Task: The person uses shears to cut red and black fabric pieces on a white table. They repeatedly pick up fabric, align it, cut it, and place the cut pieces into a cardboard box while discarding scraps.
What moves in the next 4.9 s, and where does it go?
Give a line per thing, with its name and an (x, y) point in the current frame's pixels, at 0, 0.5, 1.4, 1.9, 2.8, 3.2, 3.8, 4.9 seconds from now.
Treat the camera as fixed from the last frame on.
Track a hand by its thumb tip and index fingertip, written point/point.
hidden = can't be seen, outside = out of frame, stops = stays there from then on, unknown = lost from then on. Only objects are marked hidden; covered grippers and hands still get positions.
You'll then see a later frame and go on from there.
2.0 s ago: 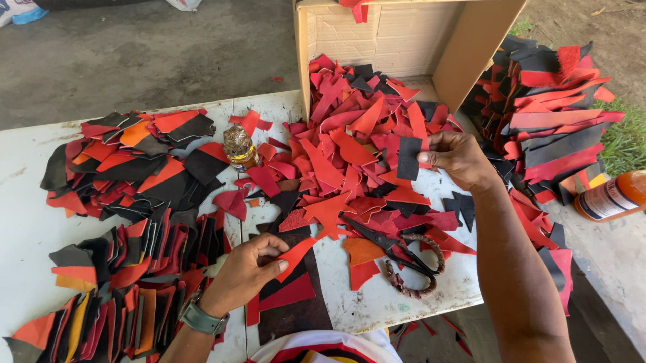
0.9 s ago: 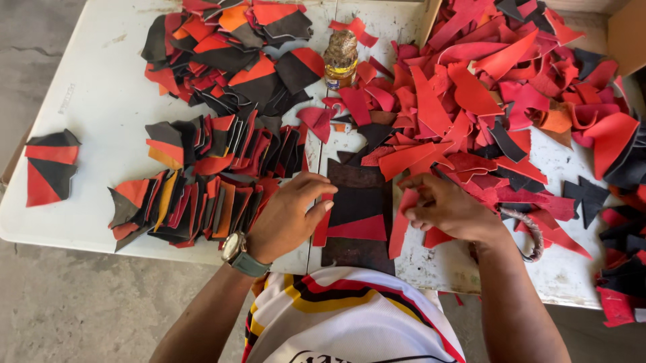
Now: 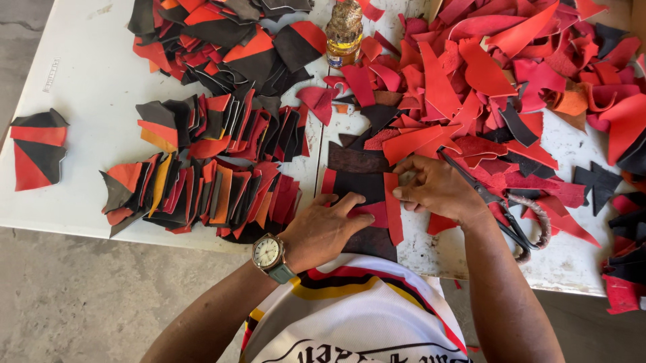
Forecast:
narrow red strip: (328, 185) (328, 185) (328, 185) (328, 185) (328, 185) (328, 185) (325, 200) (380, 201)
long red strip: (393, 208) (392, 209) (394, 207) (394, 207) (394, 207) (394, 207) (392, 206) (484, 196)
left hand: (344, 232)/(367, 220) (346, 231)/(378, 218) (308, 221)/(314, 184) (313, 223)/(315, 190) (314, 253)/(310, 250) (314, 253)/(311, 251) (336, 227)/(316, 202) (373, 181)/(382, 166)
right hand: (396, 192)/(396, 177) (393, 195)/(400, 177) (411, 245)/(422, 208) (421, 240)/(427, 211) (434, 239)/(439, 236) (432, 236)/(437, 233) (381, 207)/(400, 170) (475, 224)/(473, 204)

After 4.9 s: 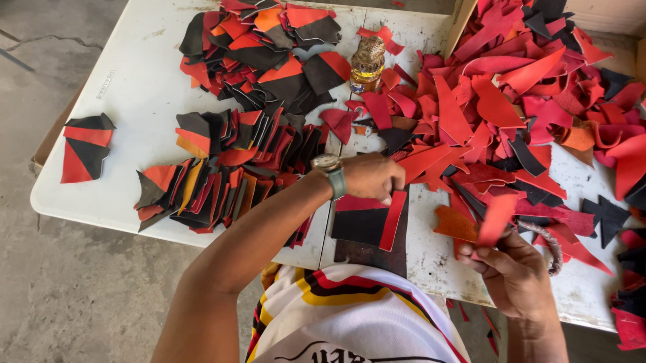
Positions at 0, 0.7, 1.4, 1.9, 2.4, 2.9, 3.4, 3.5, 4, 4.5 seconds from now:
black and crimson patchwork panel: (359, 219) (362, 213) (363, 213) (374, 219) (369, 219) (373, 217) (362, 204) stops
long red strip: (494, 224) (406, 224) (404, 223) (402, 222) (405, 224) (405, 224) (409, 228) (430, 218) (467, 220) (467, 220)
left hand: (386, 202)/(395, 189) (370, 254)/(386, 249) (377, 251)/(384, 239) (377, 223)/(380, 209) (373, 239)/(375, 214) (375, 238)/(377, 214) (366, 273)/(372, 264) (367, 272)/(372, 263) (337, 238)/(326, 205) (345, 234)/(335, 186)
right hand: (484, 251)/(482, 231) (409, 244)/(414, 233) (401, 263)/(404, 248) (408, 251)/(398, 234) (417, 235)/(420, 204) (418, 226)/(425, 194) (426, 216)/(435, 207) (456, 214)/(459, 208) (427, 249)/(444, 228) (386, 280)/(408, 225)

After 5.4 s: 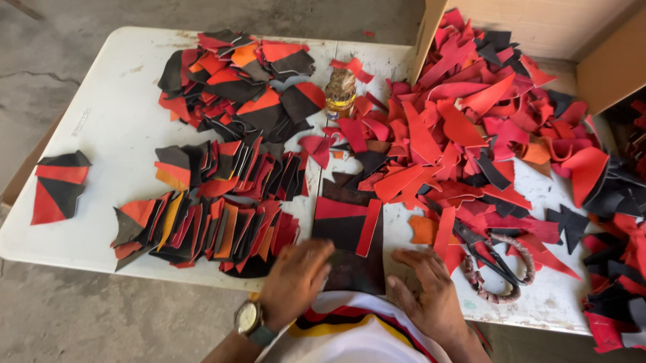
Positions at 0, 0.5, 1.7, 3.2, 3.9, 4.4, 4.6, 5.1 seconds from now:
black and crimson patchwork panel: (339, 224) (339, 224) (339, 224) (339, 224) (338, 223) (348, 229) (349, 230) (375, 231)
narrow red strip: (369, 227) (369, 227) (369, 227) (369, 227) (362, 230) (366, 231) (371, 219) (380, 206)
wide tapered red piece: hidden hidden (432, 216) (386, 237) (382, 236) (378, 236) (385, 210) (378, 191)
pointed red scrap: (397, 183) (394, 163) hidden hidden hidden hidden hidden hidden
left hand: (329, 267)/(329, 242) (339, 288)/(342, 279) (351, 270)/(355, 260) (341, 268)/(363, 257) (340, 257)/(356, 250) (363, 229)/(364, 205) (365, 217)/(362, 203) (364, 199)/(363, 186)
right hand: (389, 280)/(398, 251) (401, 168)/(403, 150) (450, 220)/(446, 209) (389, 241)/(393, 224) (372, 264)/(385, 230) (370, 266)/(373, 236) (396, 238)/(393, 226) (405, 219)/(406, 207)

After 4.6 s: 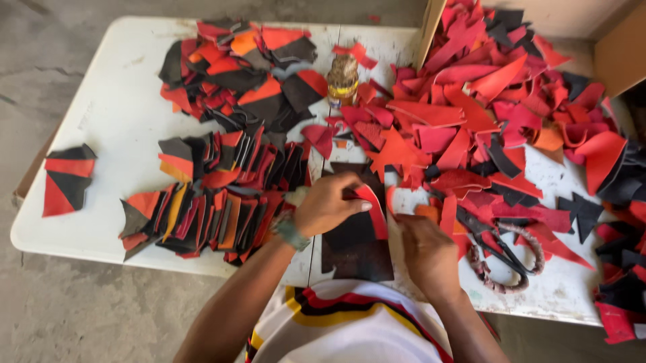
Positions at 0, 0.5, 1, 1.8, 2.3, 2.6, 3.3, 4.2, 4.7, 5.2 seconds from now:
shears with wrapped handles: (486, 236) (486, 236) (486, 236) (486, 236) (486, 236) (491, 239) (556, 238) (502, 240) stops
black and crimson patchwork panel: (352, 220) (378, 218) (356, 224) (79, 236) (113, 231) stops
narrow red strip: (372, 208) (378, 188) (359, 189) (121, 220) hidden hidden hidden hidden hidden hidden
wide tapered red piece: (391, 200) (383, 180) (361, 180) (131, 212) hidden hidden hidden hidden hidden hidden
rounded black panel with red corner: (305, 89) (305, 89) (305, 89) (305, 89) (305, 89) (308, 84) (346, 202) (360, 212) (366, 213) (373, 209)
left hand: (370, 207)/(367, 192) (369, 188)/(367, 175) (353, 194)/(353, 168) (119, 218)/(123, 207) (133, 178)/(122, 148) (303, 89)/(283, 75) (320, 194)/(322, 184) (342, 208)/(336, 195) (372, 206)/(385, 201) (355, 202)/(350, 189)
right hand: (402, 227)/(398, 215) (410, 208)/(412, 196) (391, 210)/(400, 207) (404, 223)/(408, 215) (421, 222)/(423, 212) (481, 244)/(503, 212) (531, 235)/(543, 237) (474, 251)/(477, 265) (475, 254)/(474, 262) (476, 260)/(473, 257)

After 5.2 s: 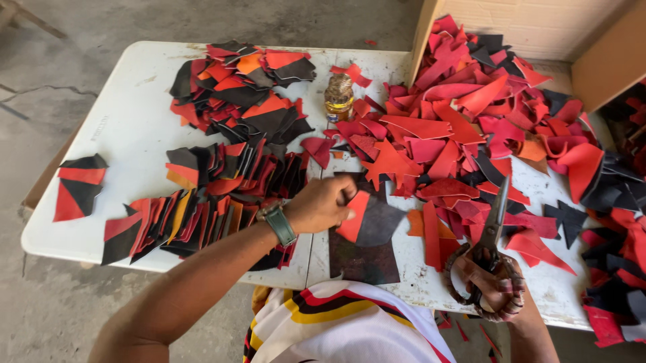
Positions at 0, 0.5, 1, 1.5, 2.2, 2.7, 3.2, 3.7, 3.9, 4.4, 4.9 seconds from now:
shears with wrapped handles: (489, 245) (491, 248) (490, 249) (443, 248) (420, 246) (415, 244) (415, 248) (421, 240) (435, 237) (458, 242) (477, 250)
rounded black panel with red corner: (368, 219) (353, 227) (352, 228) (371, 198) (383, 195) (381, 201) (381, 216) (385, 227) (384, 234) (352, 223) (349, 228)
left hand: (351, 212)/(347, 200) (335, 229)/(320, 221) (358, 222)/(348, 201) (373, 190)/(376, 180) (380, 191)/(399, 173) (380, 200)/(400, 179) (378, 215)/(400, 196) (383, 226)/(408, 209) (377, 231)/(398, 215) (351, 216)/(366, 204) (348, 217)/(359, 192)
right hand: (469, 269)/(467, 266) (469, 266)/(471, 277) (464, 263)/(468, 271) (420, 260)/(418, 271) (396, 247)/(399, 259) (393, 250)/(403, 261) (388, 247)/(397, 265) (394, 245)/(394, 247) (423, 238)/(418, 244) (431, 274)/(441, 254) (419, 236)/(408, 220)

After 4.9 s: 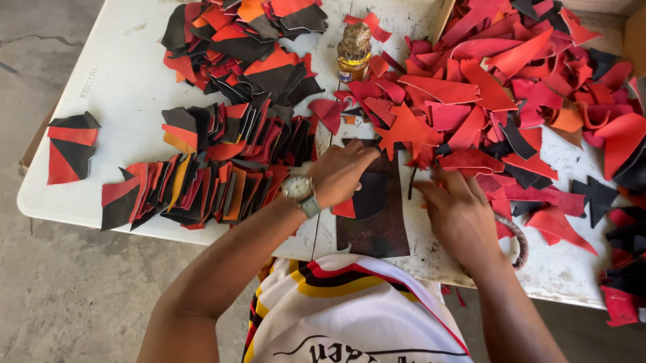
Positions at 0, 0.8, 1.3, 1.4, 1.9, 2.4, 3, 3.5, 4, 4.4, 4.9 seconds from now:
shears with wrapped handles: (495, 224) (477, 222) (522, 212) (569, 197) (571, 207) stops
curved red scrap: (490, 88) (490, 88) (490, 88) (490, 88) (502, 89) (510, 88) (507, 129) stops
red triangular scrap: hidden hidden hidden hidden hidden hidden (505, 67) (539, 82) (543, 163) (556, 147) (480, 201)
left hand: (357, 185)/(371, 159) (359, 259)/(374, 253) (361, 262)/(372, 256) (360, 262)/(369, 256) (358, 261)/(371, 252) (359, 262)/(376, 251) (364, 264)/(375, 255) (386, 340)/(411, 335) unknown
right hand: (432, 207)/(423, 189) (468, 251)/(495, 212) (500, 251)/(526, 220) (530, 234)/(564, 205) (494, 134)/(507, 122) (511, 120)/(518, 120) (514, 76)/(514, 48) (544, 79)/(559, 78) (545, 158)/(565, 149) (556, 175)/(583, 155) (477, 223)/(490, 222)

